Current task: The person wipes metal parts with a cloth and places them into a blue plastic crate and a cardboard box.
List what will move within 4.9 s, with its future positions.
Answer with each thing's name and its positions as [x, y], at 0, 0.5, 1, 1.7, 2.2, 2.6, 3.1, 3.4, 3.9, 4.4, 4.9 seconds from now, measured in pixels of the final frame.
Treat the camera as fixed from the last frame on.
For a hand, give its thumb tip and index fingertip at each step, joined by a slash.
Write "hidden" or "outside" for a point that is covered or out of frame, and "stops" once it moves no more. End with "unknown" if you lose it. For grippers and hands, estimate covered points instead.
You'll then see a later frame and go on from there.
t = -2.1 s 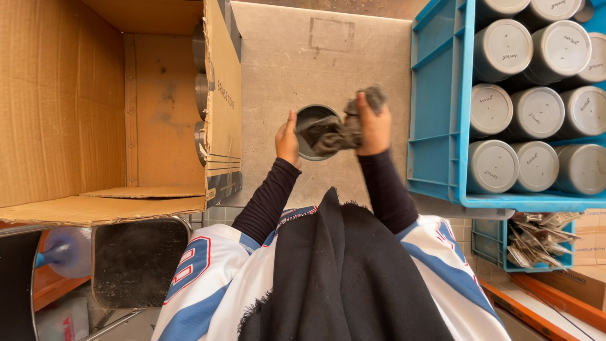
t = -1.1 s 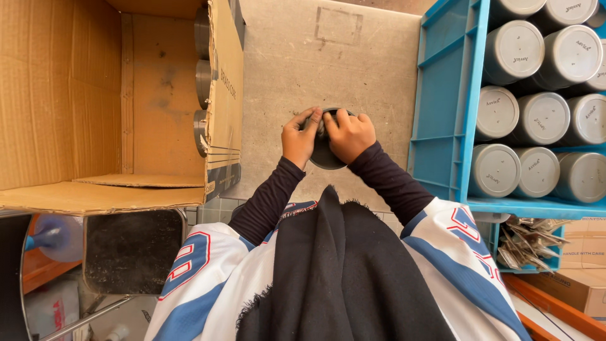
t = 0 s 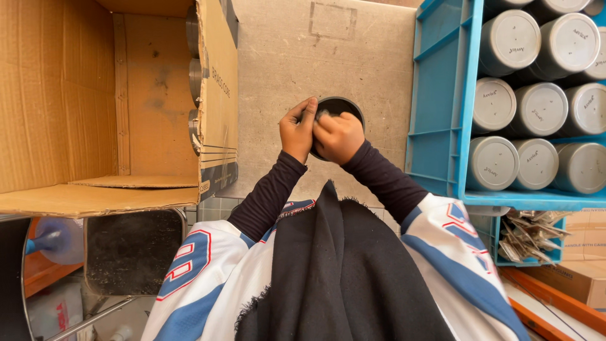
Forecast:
round grey metal cup: [336, 123] [324, 117] [329, 129] [321, 113] [318, 141] [322, 132] [326, 137] [327, 130] [317, 126] [322, 139] [319, 112]
dirty grey cloth rag: [325, 121] [320, 142] [315, 150] [312, 157] [355, 156] [347, 109] [337, 110] [310, 128] [343, 103] [311, 118] [322, 156]
left hand: [318, 101]/[317, 100] [325, 98]/[316, 95] [322, 105]/[317, 103] [321, 97]/[314, 94] [294, 99]/[325, 105] [308, 113]/[313, 128] [306, 120]/[320, 127] [295, 119]/[306, 119] [291, 113]/[305, 118] [298, 135]/[315, 145] [279, 104]/[296, 101]
right hand: [312, 137]/[312, 133] [306, 151]/[314, 147] [309, 156]/[312, 152] [311, 143]/[304, 136] [334, 157]/[339, 137] [355, 125]/[343, 114] [346, 112]/[335, 103] [303, 158]/[302, 147] [347, 119]/[346, 98] [297, 144]/[300, 136] [339, 109]/[335, 111]

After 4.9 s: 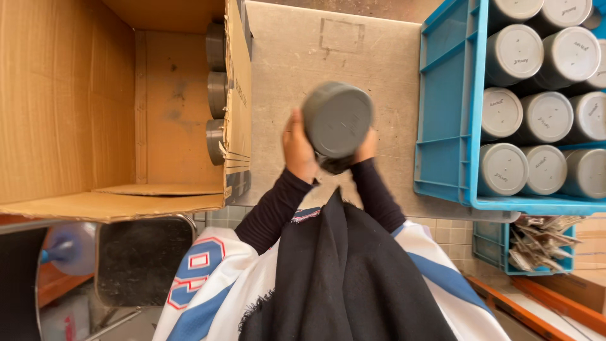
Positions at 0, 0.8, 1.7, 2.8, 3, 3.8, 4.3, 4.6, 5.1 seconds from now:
round grey metal cup: [337, 119] [324, 141] [326, 164] [356, 149] [352, 148] [404, 140] [540, 120] [531, 109] [516, 106]
dirty grey cloth rag: [336, 163] [311, 120] [358, 157] [381, 175] [385, 168] [396, 176] stops
left hand: [300, 113]/[315, 109] [316, 123]/[326, 124] [308, 138]/[314, 147] [336, 132]/[332, 132] [331, 135]/[330, 134] [407, 181]/[381, 115] [518, 159]/[532, 93] [517, 142]/[520, 86] [498, 140]/[496, 87]
right hand: [354, 118]/[349, 120] [301, 125]/[307, 114] [322, 122]/[339, 134] [378, 159]/[385, 145] [392, 154]/[403, 150] [385, 175]/[417, 124] [506, 152]/[575, 116] [502, 142]/[559, 103] [487, 143]/[544, 101]

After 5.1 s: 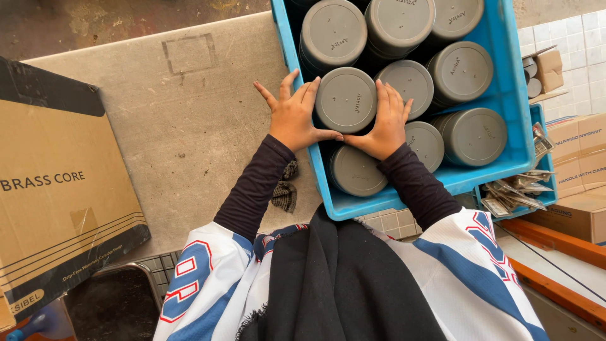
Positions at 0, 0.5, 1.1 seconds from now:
left hand: [343, 140]/[319, 84] [328, 148]/[297, 82] outside
right hand: [338, 143]/[378, 83] [317, 155]/[366, 91] outside

